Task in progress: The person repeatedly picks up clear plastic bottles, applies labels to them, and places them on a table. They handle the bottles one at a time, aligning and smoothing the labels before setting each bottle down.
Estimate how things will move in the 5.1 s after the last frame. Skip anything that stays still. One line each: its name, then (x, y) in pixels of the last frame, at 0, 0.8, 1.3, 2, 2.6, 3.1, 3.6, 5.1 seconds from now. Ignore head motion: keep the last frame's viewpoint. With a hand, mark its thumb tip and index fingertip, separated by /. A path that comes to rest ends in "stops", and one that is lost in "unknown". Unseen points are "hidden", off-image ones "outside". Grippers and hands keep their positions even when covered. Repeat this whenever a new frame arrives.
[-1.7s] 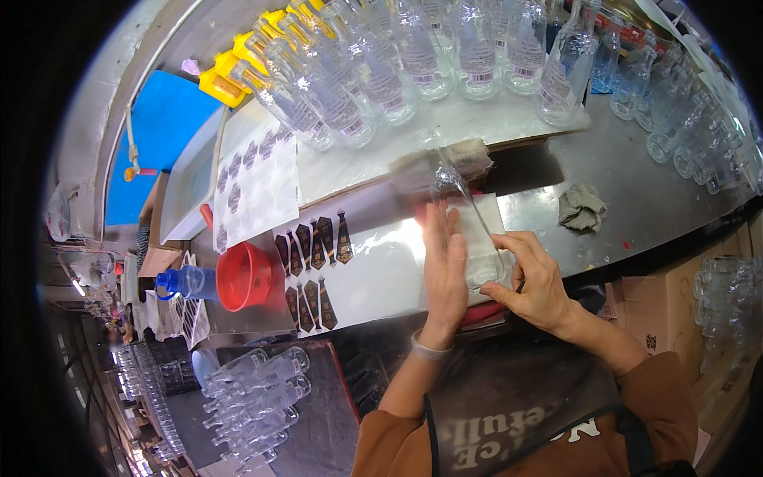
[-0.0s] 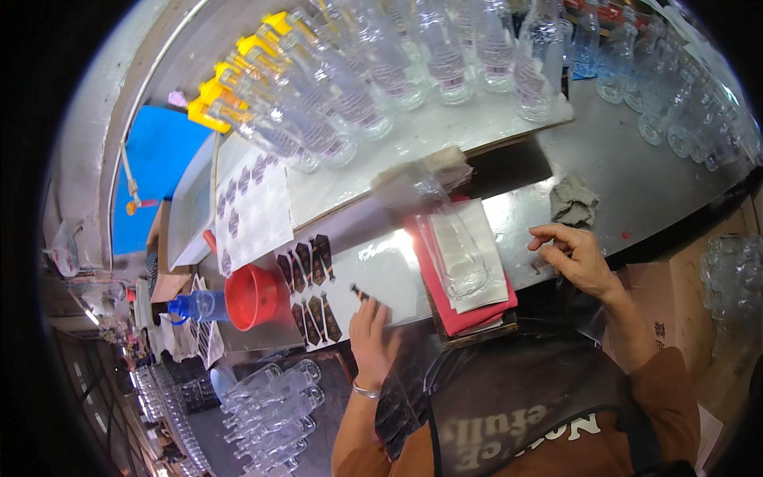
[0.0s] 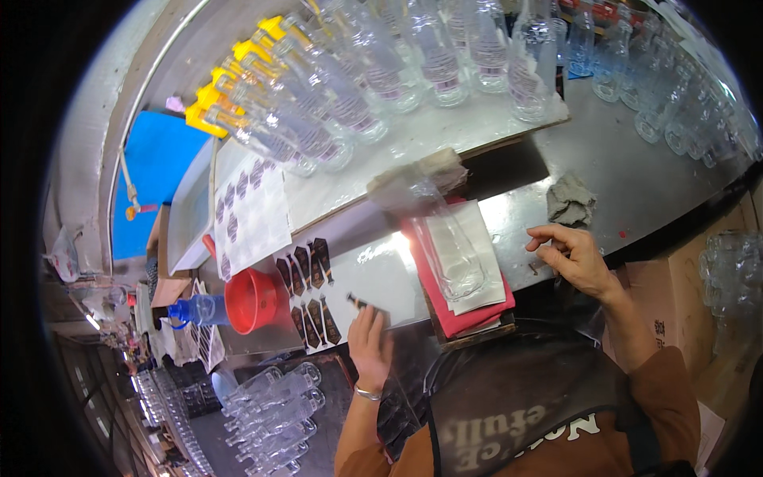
dark tie-shaped label: (360, 304) (454, 252) (451, 251) (451, 250) (451, 250) (447, 246) (454, 254) (454, 254)
black scraper card: hidden (538, 251) (484, 251) (494, 257) (518, 303) (508, 297) (517, 233) (421, 170)
left hand: (387, 329)/(381, 314) (451, 277)/(459, 265) (450, 264)/(437, 220) (436, 242)/(413, 202) (453, 279)/(410, 228) (441, 269)/(420, 230) (432, 250)/(404, 208) (450, 241)/(385, 197)
right hand: (541, 251)/(532, 234) (516, 255)/(507, 235) (433, 205)/(447, 204) (443, 220)/(446, 203) (473, 269)/(463, 224) (464, 260)/(458, 226) (518, 189)/(499, 207) (430, 169)/(408, 153)

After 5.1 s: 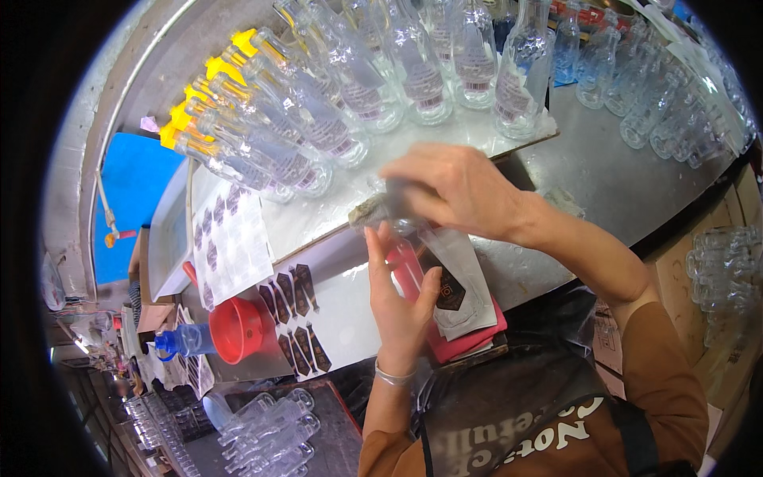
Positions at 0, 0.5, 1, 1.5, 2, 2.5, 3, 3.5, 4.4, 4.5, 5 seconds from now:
black scraper card: (403, 200) (409, 194) (465, 228) (479, 271) (469, 311) (457, 353) (454, 264) (448, 274) (436, 291) (478, 361) hidden
left hand: (436, 269)/(365, 227) (436, 269)/(370, 226) (434, 266)/(403, 222) (434, 275)/(389, 233) (457, 322)/(386, 279) (454, 323)/(387, 281) (453, 326)/(385, 282) (459, 323)/(386, 284) (461, 323)/(387, 288) (462, 318)/(393, 286) (464, 315)/(411, 278)
right hand: (413, 198)/(389, 182) (418, 186)/(398, 165) (451, 199)/(436, 186) (444, 224)/(420, 204) (427, 276)/(422, 267) (455, 315)/(450, 307) (459, 268)/(444, 247) (417, 242)/(415, 234) (462, 295)/(461, 284) (488, 348)/(482, 339) (481, 303)/(477, 274)

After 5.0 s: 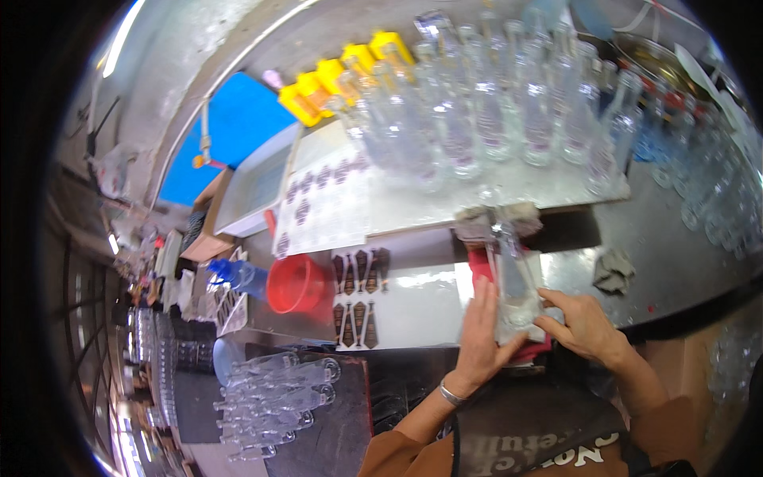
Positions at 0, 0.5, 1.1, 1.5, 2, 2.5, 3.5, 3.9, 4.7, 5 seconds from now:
translucent barcode label: hidden (304, 214) (399, 240) (521, 274) (518, 279) (519, 278) (522, 279) (520, 277) (522, 283) (522, 283)
black scraper card: hidden hidden hidden hidden (558, 335) (547, 324) (549, 328) (547, 327) (509, 273) (506, 293)
left hand: (519, 330)/(490, 282) (332, 229)/(308, 223) (324, 261)/(326, 253) (503, 320)/(504, 274) (505, 296)/(505, 259) (502, 290)/(500, 256) (503, 294)/(501, 258) (503, 295)/(500, 258) (510, 329)/(464, 278) (515, 328)/(454, 284)
right hand: (539, 321)/(542, 297) (567, 296)/(566, 279) (542, 336)/(547, 285) (528, 331)/(536, 287) (532, 301)/(532, 272) (525, 281)/(521, 261) (523, 292)/(520, 264) (522, 291)/(519, 262) (516, 253)/(516, 243) (502, 257)/(505, 251)

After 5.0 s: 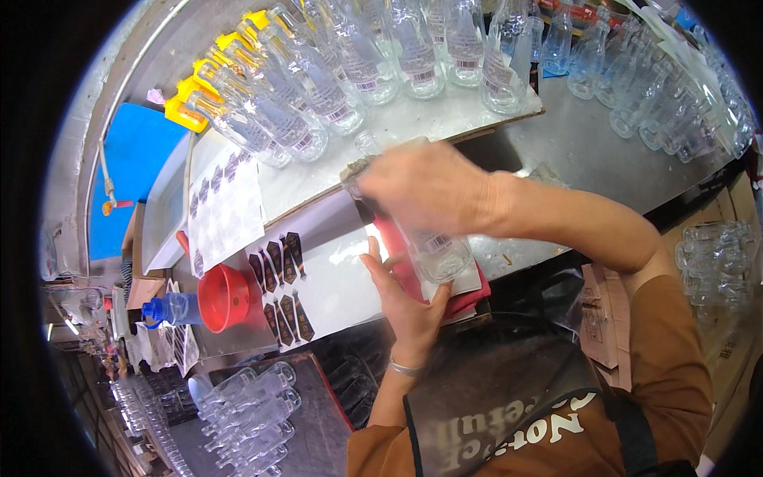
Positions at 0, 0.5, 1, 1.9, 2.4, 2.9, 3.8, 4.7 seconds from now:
clear bottle: (423, 235) (407, 227) (411, 232) (409, 230) (577, 166) (560, 96) stops
clear bottle: hidden hidden hidden hidden hidden hidden (503, 232) (407, 235)
black scraper card: (412, 249) (416, 287) (439, 176) (484, 218) (604, 193) (559, 108) (553, 193) (465, 299)
left hand: (443, 281)/(357, 252) (433, 287)/(388, 243) (431, 288)/(397, 245) (410, 214)/(392, 197) (482, 264)/(439, 191) (474, 245)/(453, 186) (483, 264)/(463, 193) (416, 290)/(378, 242)
right hand: (399, 209)/(400, 201) (430, 239)/(428, 230) (450, 203)/(443, 188) (480, 209)/(460, 200) (580, 130)/(579, 118) (544, 70)/(558, 64) (515, 122)/(498, 98) (430, 258)/(423, 227)

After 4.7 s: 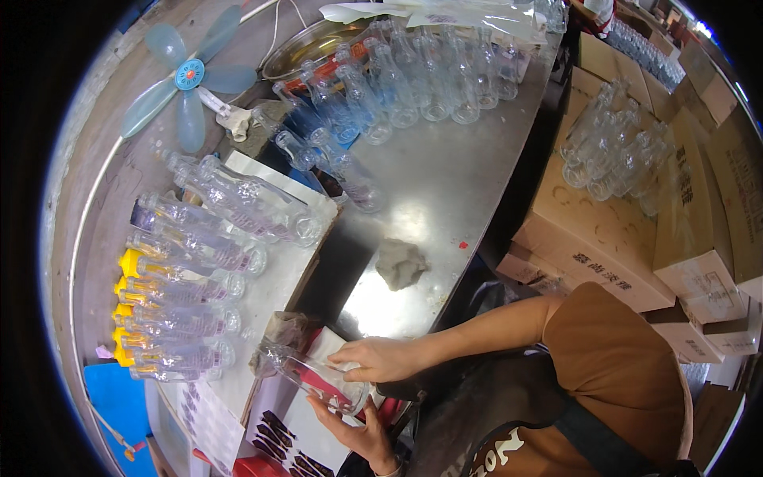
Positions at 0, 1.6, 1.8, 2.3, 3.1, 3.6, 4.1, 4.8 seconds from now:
dark tie-shaped label: (277, 425) (277, 425) (279, 430) (323, 430) (308, 393) (314, 393) (313, 388) (318, 384)
black scraper card: (399, 389) (425, 340) (421, 338) (411, 334) (394, 328) (354, 366) (348, 364) (409, 376)
left hand: (364, 404)/(309, 395) (353, 439)/(321, 443) (307, 408)/(290, 418) (382, 432)/(347, 420) (341, 391)/(332, 380) (330, 381)/(290, 366) (326, 376)/(283, 362) (361, 397)/(306, 384)
right hand: (349, 382)/(330, 362) (390, 326)/(377, 319) (379, 342)/(367, 336) (388, 325)/(378, 320) (377, 343)/(366, 335) (299, 363)/(307, 348) (294, 360)/(310, 346) (348, 375)/(332, 351)

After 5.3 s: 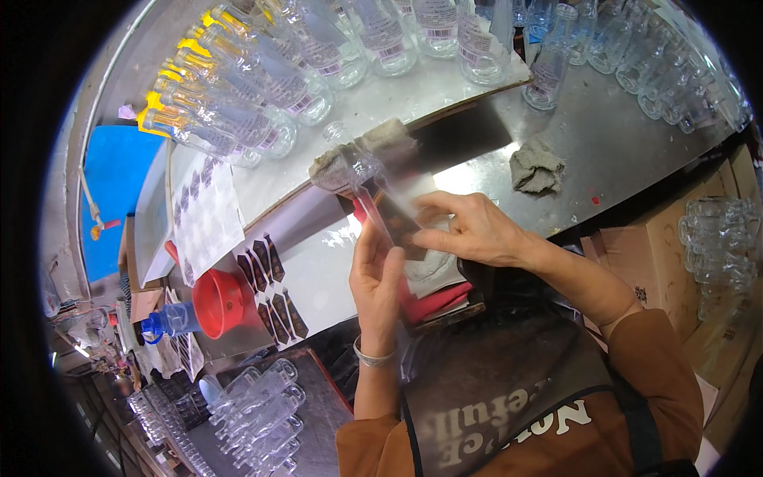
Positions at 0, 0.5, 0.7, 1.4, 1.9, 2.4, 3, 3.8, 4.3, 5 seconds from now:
black scraper card: (478, 275) (485, 190) (419, 186) (421, 275) (459, 216) (441, 207) (448, 164) (433, 252) (422, 313) (442, 280)
left hand: (398, 249)/(374, 213) (401, 250)/(376, 213) (402, 253)/(375, 217) (343, 186)/(369, 198) (346, 173)/(381, 183) (345, 181)/(388, 175) (357, 168)/(387, 176) (359, 240)/(349, 211) (437, 276)/(348, 235) (429, 280)/(352, 236)
right hand: (420, 242)/(421, 204) (471, 146)/(458, 156) (422, 178)/(407, 163) (439, 271)/(417, 263) (404, 168)/(414, 186) (364, 166)/(398, 197) (433, 148)/(422, 137) (369, 216)/(367, 208) (422, 281)/(422, 271) (454, 271)/(437, 259)

